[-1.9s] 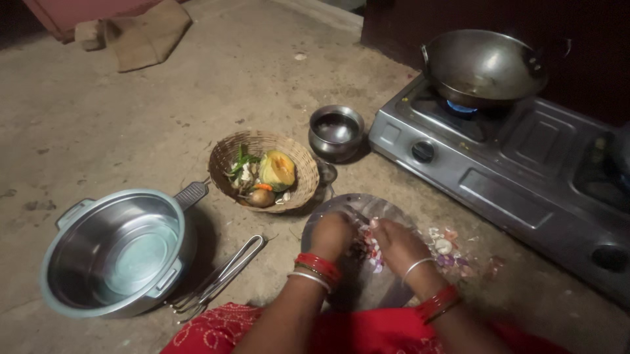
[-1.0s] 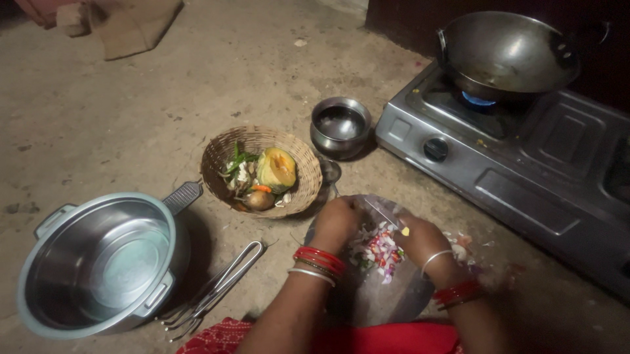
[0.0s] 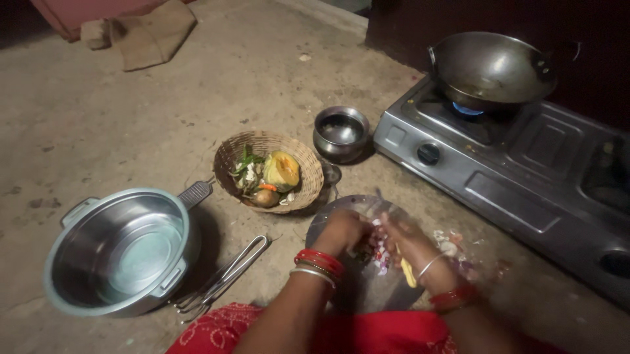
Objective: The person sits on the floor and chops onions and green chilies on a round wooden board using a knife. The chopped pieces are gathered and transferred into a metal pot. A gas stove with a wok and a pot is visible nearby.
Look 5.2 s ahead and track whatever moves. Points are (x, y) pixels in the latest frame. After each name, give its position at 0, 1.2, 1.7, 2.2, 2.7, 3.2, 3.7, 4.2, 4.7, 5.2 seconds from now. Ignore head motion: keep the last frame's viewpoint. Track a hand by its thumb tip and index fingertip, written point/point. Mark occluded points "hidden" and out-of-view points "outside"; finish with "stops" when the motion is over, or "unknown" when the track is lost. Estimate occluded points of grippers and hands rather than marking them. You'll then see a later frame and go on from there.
yellow-handled knife: (405, 264) (389, 269) (396, 272) (404, 275) (441, 233) (433, 286) (433, 286) (433, 286) (433, 286) (440, 285)
left hand: (372, 227)/(368, 233) (359, 232)/(355, 231) (350, 220)/(347, 219) (354, 227)/(347, 229) (347, 205)/(344, 203) (326, 232)/(322, 233) (330, 241)/(325, 243) (311, 225)/(309, 225) (373, 226)/(359, 200) (368, 228)/(356, 205)
right hand: (383, 216)/(382, 236) (375, 236)/(372, 258) (400, 223)/(404, 247) (382, 250)/(380, 256) (444, 248)/(439, 251) (428, 242)/(427, 232) (415, 237)/(417, 229) (458, 257)/(459, 254) (433, 266)/(437, 265) (431, 268)/(442, 265)

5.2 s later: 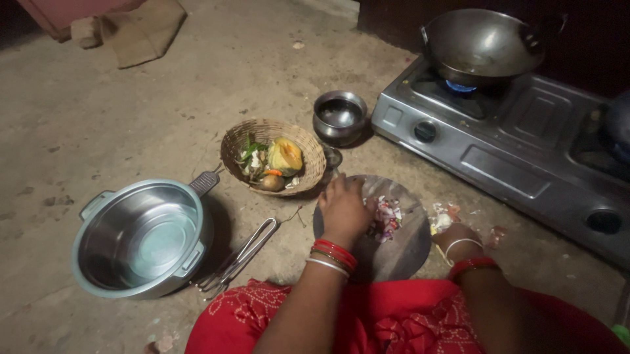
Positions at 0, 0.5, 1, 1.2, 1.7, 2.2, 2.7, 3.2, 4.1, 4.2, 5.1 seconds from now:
yellow-handled knife: (442, 252) (480, 200) (453, 211) (455, 207) (499, 198) (462, 194) (432, 190) (433, 193) (430, 203) (429, 200) (443, 213)
white garlic bulb: (442, 222) (442, 222) (448, 207) (449, 204) (477, 207) (421, 178) (398, 176) (399, 175) (409, 186) stops
left hand: (373, 199)/(360, 179) (406, 196)/(397, 175) (428, 202)/(429, 190) (427, 204)/(429, 194) (461, 211)/(474, 213) (406, 182)/(409, 180) (383, 177)/(389, 171) (388, 180)/(392, 172) (399, 186)/(405, 185) (395, 185)/(402, 181) (399, 181)/(408, 181)
right hand: (433, 238)/(443, 234) (489, 204)/(480, 199) (439, 222)/(451, 217) (441, 220)/(449, 210) (473, 220)/(465, 206) (465, 213)/(458, 208) (435, 213)/(427, 188) (435, 215)/(428, 192) (434, 224)/(426, 206) (433, 220)/(422, 203) (442, 218)/(429, 206)

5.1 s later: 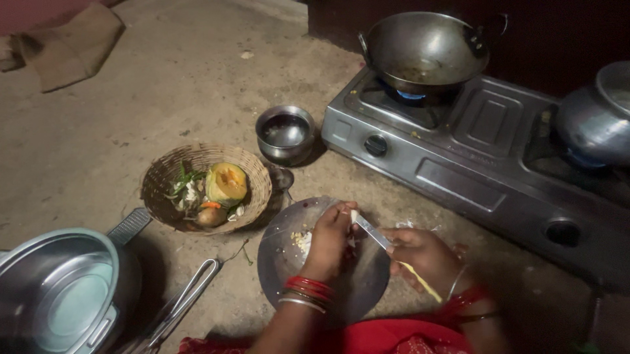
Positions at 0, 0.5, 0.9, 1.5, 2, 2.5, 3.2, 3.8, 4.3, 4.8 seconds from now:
yellow-handled knife: (390, 250) (392, 252) (402, 255) (410, 233) (403, 220) (427, 216) (245, 220) (137, 235) (150, 231) (275, 228)
white garlic bulb: (354, 217) (356, 221) (357, 226) (374, 236) (389, 240) (410, 235) (396, 236) (396, 236) (396, 236) hidden
left hand: (346, 210)/(357, 208) (346, 211)/(358, 213) (354, 214)/(366, 214) (367, 220)/(381, 229) (374, 216)/(395, 230) (389, 231)/(397, 232) (156, 242)/(160, 236) (86, 306)/(81, 302) (87, 287)/(84, 286) (228, 223)/(234, 217)
right hand: (393, 251)/(381, 235) (393, 251)/(380, 238) (402, 249)/(387, 242) (396, 234)/(390, 219) (396, 233)/(394, 231) (419, 231)/(419, 228) (236, 240)/(246, 238) (135, 254)/(142, 250) (150, 252)/(155, 251) (271, 224)/(271, 224)

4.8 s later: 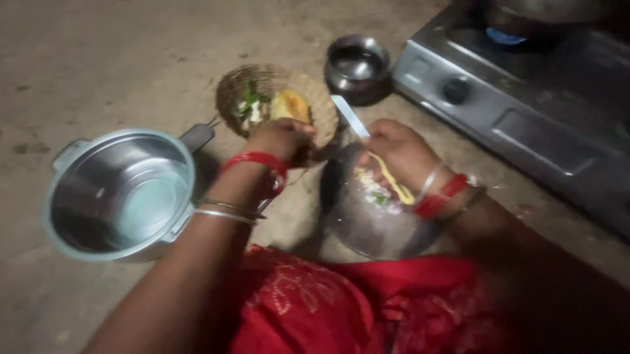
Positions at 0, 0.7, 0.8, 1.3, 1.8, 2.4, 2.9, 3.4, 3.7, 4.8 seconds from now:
yellow-handled knife: (366, 146) (547, 146) (551, 143) (569, 138) (571, 138) (603, 137) (605, 142) (576, 172) (575, 175) (596, 167)
garlic clove: hidden hidden hidden hidden hidden (578, 156) (581, 164) (541, 181) (539, 185) (582, 176)
left hand: (309, 138)/(314, 133) (527, 149)/(528, 152) (529, 146)/(530, 149) (550, 141)/(554, 145) (554, 138)/(557, 135) (577, 146)/(578, 155) (581, 151)/(574, 169) (536, 176)/(544, 189) (538, 180)/(539, 188) (578, 171)/(580, 183)
right hand: (365, 140)/(361, 143) (545, 158)/(530, 169) (549, 156)/(531, 170) (567, 151)/(547, 165) (574, 147)/(554, 162) (598, 148)/(571, 156) (605, 156)/(582, 164) (570, 183)/(566, 188) (563, 185)/(557, 195) (604, 174)/(569, 194)

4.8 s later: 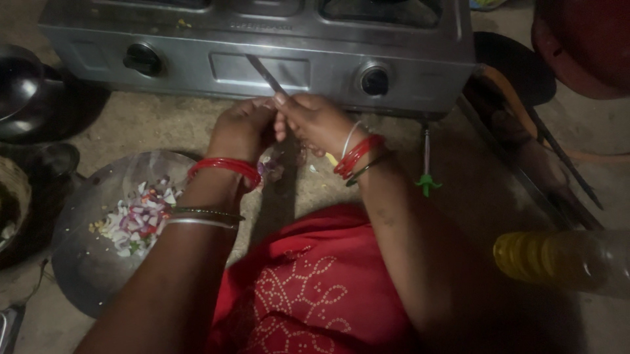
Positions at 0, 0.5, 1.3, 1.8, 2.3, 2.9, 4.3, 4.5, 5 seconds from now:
yellow-handled knife: (276, 88) (265, 85) (271, 104) (264, 111) (265, 118) (304, 121) (261, 72) (276, 64) (259, 73)
garlic clove: (275, 104) (263, 101) (241, 108) (252, 130) (242, 130) (247, 88) (242, 95) (233, 98) (224, 99)
left hand: (270, 100)/(282, 111) (262, 98)/(273, 107) (242, 113)/(247, 113) (243, 135)/(246, 134) (231, 130)/(229, 130) (232, 81)/(221, 80) (220, 81)/(236, 99) (218, 83)/(230, 101) (207, 89)/(207, 94)
right hand: (281, 94)/(283, 127) (270, 94)/(271, 121) (266, 114)/(264, 121) (260, 128)/(264, 137) (250, 128)/(245, 138) (275, 75)/(262, 91) (259, 96)/(255, 98) (270, 88)/(269, 91) (253, 99)/(251, 103)

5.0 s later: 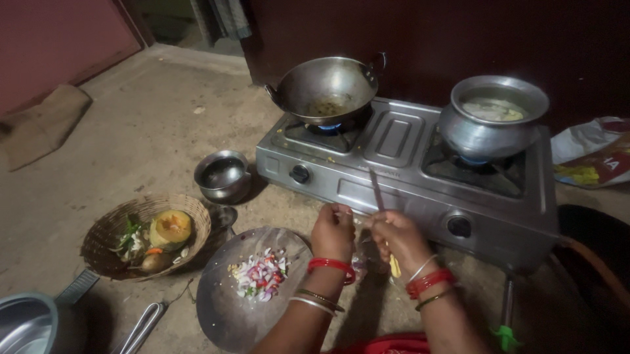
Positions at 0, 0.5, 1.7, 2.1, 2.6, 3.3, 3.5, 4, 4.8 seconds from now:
yellow-handled knife: (381, 210) (372, 210) (383, 212) (386, 210) (395, 209) (405, 208) (399, 205) (378, 205) (389, 201)
garlic clove: (355, 219) (362, 226) (368, 223) (368, 225) (377, 222) (372, 215) (374, 216) (369, 217) (375, 210)
left hand: (349, 212)/(346, 213) (356, 209)/(353, 210) (362, 213)/(362, 215) (359, 213)/(357, 223) (370, 218)/(375, 226) (365, 211)/(370, 214) (367, 210)/(373, 214) (366, 208)/(366, 222) (374, 207)/(379, 211)
right hand: (373, 224)/(370, 225) (370, 228)/(366, 229) (375, 225)/(373, 227) (379, 227)/(377, 228) (386, 225)/(382, 226) (393, 214)/(393, 216) (387, 215)/(387, 218) (375, 222)/(374, 220) (383, 217)/(380, 218)

